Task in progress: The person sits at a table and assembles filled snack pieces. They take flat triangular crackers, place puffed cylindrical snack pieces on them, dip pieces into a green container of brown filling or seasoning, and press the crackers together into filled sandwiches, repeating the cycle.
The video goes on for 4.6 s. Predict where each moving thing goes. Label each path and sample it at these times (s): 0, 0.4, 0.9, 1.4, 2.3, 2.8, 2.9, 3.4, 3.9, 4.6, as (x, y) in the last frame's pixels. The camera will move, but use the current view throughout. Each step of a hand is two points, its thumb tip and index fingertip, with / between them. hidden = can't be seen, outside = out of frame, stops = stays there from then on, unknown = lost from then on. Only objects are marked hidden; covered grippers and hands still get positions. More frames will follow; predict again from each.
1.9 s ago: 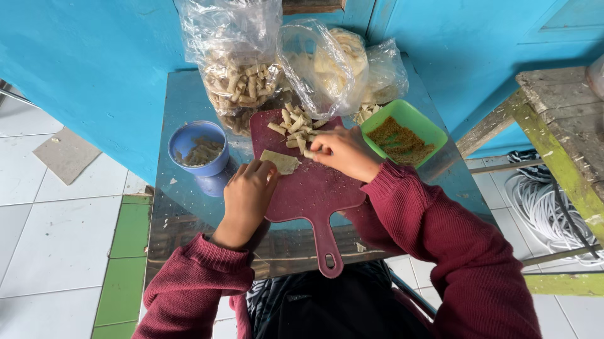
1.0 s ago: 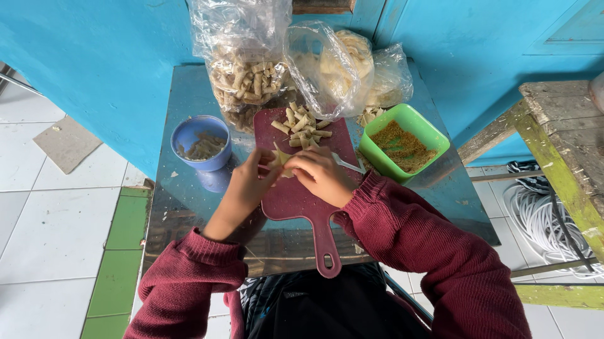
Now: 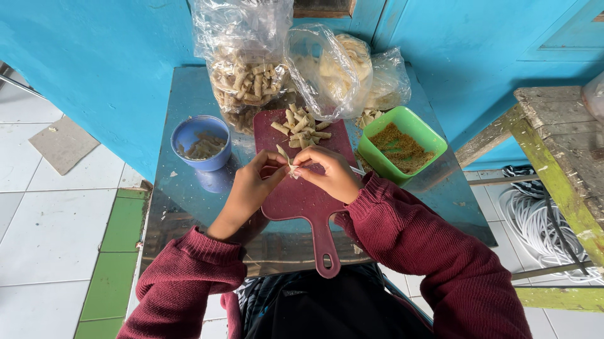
stack of triangular wrappers: (287, 160) (291, 166) (290, 166) (290, 166) (286, 159) (279, 162) stops
thin triangular wrapper: hidden hidden hidden hidden (329, 134) (328, 178) (326, 190) (333, 185) (324, 193) (320, 194)
white plastic spoon: (356, 169) (356, 169) (356, 169) (356, 169) (356, 169) (356, 169) (356, 169) (335, 162) (328, 165) (326, 167)
left hand: (285, 171)/(282, 162) (291, 174)/(284, 161) (286, 174)/(279, 154) (292, 176)/(285, 152) (267, 165)/(268, 142) (264, 169)/(258, 140) (264, 169)/(261, 143) (320, 199)/(321, 190) (304, 204)/(306, 194) (302, 205)/(306, 194)
right hand: (297, 173)/(295, 164) (302, 169)/(296, 165) (305, 174)/(299, 170) (303, 168)/(299, 166) (353, 122)/(340, 121) (328, 178)/(331, 171) (324, 182)/(322, 176) (347, 168)/(346, 159) (349, 173)/(331, 168) (343, 185)/(333, 168)

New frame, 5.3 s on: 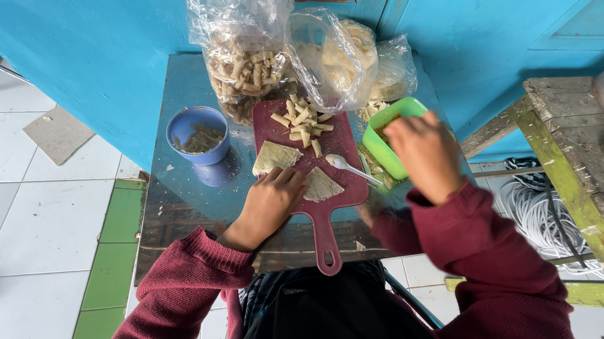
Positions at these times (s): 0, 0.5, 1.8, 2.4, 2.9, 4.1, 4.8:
thin triangular wrapper: (321, 186) (319, 185) (307, 185) (314, 189) stops
left hand: (304, 189)/(300, 181) (303, 186)/(299, 175) (311, 197)/(297, 168) (305, 187)/(295, 165) (303, 182)/(299, 166) (306, 205)/(311, 191) (310, 188)/(310, 181)
right hand: (393, 136)/(397, 138) (393, 157)/(393, 151) (316, 192)/(310, 185) (313, 189)/(314, 184) (334, 191)/(340, 187) (327, 199)/(320, 193) (321, 189)/(321, 182)

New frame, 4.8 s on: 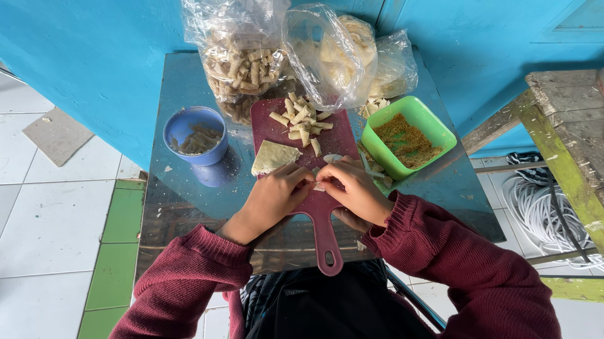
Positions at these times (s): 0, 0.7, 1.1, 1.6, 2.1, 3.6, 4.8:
thin triangular wrapper: (318, 185) (316, 177) (315, 174) (316, 180) hidden (357, 121) (357, 121)
thin triangular wrapper: hidden hidden hidden hidden hidden (256, 140) (308, 182)
white plastic spoon: (335, 159) (335, 159) (335, 159) (335, 159) (335, 159) hidden (323, 166)
left hand: (311, 187)/(310, 180) (312, 185)/(310, 178) (311, 180)/(311, 173) (311, 190)/(309, 182) (304, 187)/(309, 171) (235, 126)/(232, 125) (315, 215)/(328, 194)
right hand: (321, 187)/(321, 181) (323, 187)/(322, 180) (327, 195)/(322, 179) (322, 189)/(323, 183) (330, 200)/(316, 172) (306, 176)/(289, 163) (340, 175)/(318, 169)

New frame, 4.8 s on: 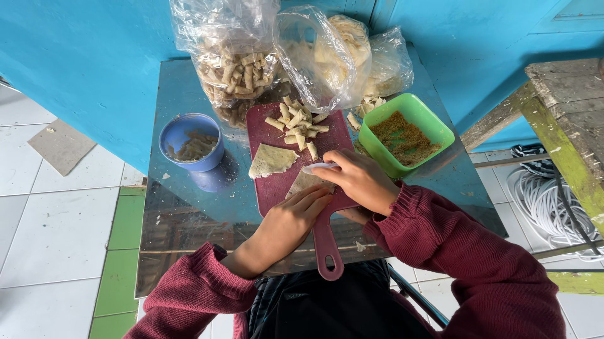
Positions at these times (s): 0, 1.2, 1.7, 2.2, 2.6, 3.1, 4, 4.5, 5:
white plastic spoon: (320, 168) (336, 162) (340, 170) stops
left hand: (315, 216)/(328, 195) (313, 217)/(326, 198) (309, 200)/(309, 193) (317, 206)/(317, 194) (330, 213)/(336, 199) (331, 216)/(336, 204) (305, 193)/(292, 183) (312, 200)/(292, 175) (304, 193)/(290, 177)
right hand: (339, 175)/(317, 170) (347, 191)/(343, 170) (391, 150)/(406, 157) (403, 149)/(405, 149) (402, 176)/(410, 166) (402, 137)/(390, 122) (407, 126)/(405, 123) (313, 194)/(310, 189) (317, 189)/(310, 184)

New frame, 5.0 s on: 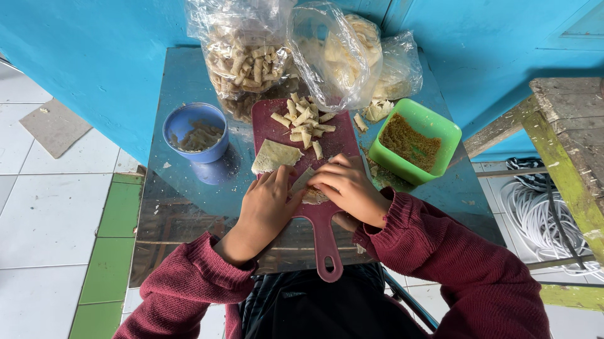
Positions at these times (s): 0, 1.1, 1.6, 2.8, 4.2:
thin triangular wrapper: (310, 187) (314, 186) (313, 186) (311, 180) (304, 169)
left hand: (303, 191)/(291, 174) (310, 196)/(312, 188) (310, 195)/(305, 186) (298, 200)/(307, 188) (287, 173)/(292, 153)
right hand: (317, 188)/(310, 183) (327, 190)/(332, 181) (322, 200)/(321, 195) (324, 204)/(316, 190) (325, 185)/(311, 164)

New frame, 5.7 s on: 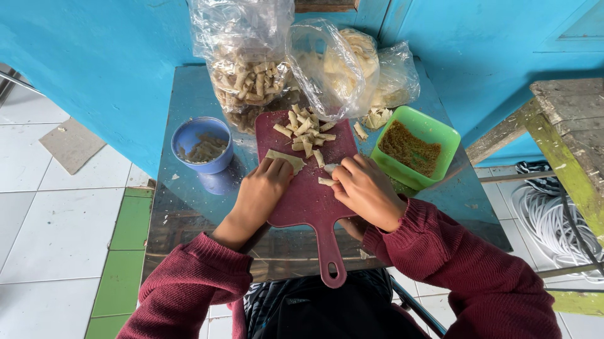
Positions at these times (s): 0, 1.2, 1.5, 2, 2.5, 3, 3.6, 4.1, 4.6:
stack of triangular wrappers: (285, 160) (290, 178) (287, 181) (282, 183) (289, 184) stops
thin triangular wrapper: (327, 182) (358, 138) stops
thin triangular wrapper: hidden hidden hidden (275, 155) (295, 174) (330, 203) stops
left hand: (289, 175)/(285, 171) (285, 172)/(282, 167) (286, 172)/(283, 168) (262, 151)/(257, 148) (285, 164)/(280, 157) (328, 227)/(338, 214) (321, 229)/(340, 211) stops
right hand: (334, 184)/(339, 181) (307, 193)/(299, 186) (299, 186)/(295, 182) (296, 189)/(293, 185) (348, 169)/(350, 166) (347, 179)/(352, 170) (347, 186)/(335, 184) (345, 189)/(333, 180) (347, 197)/(335, 189)

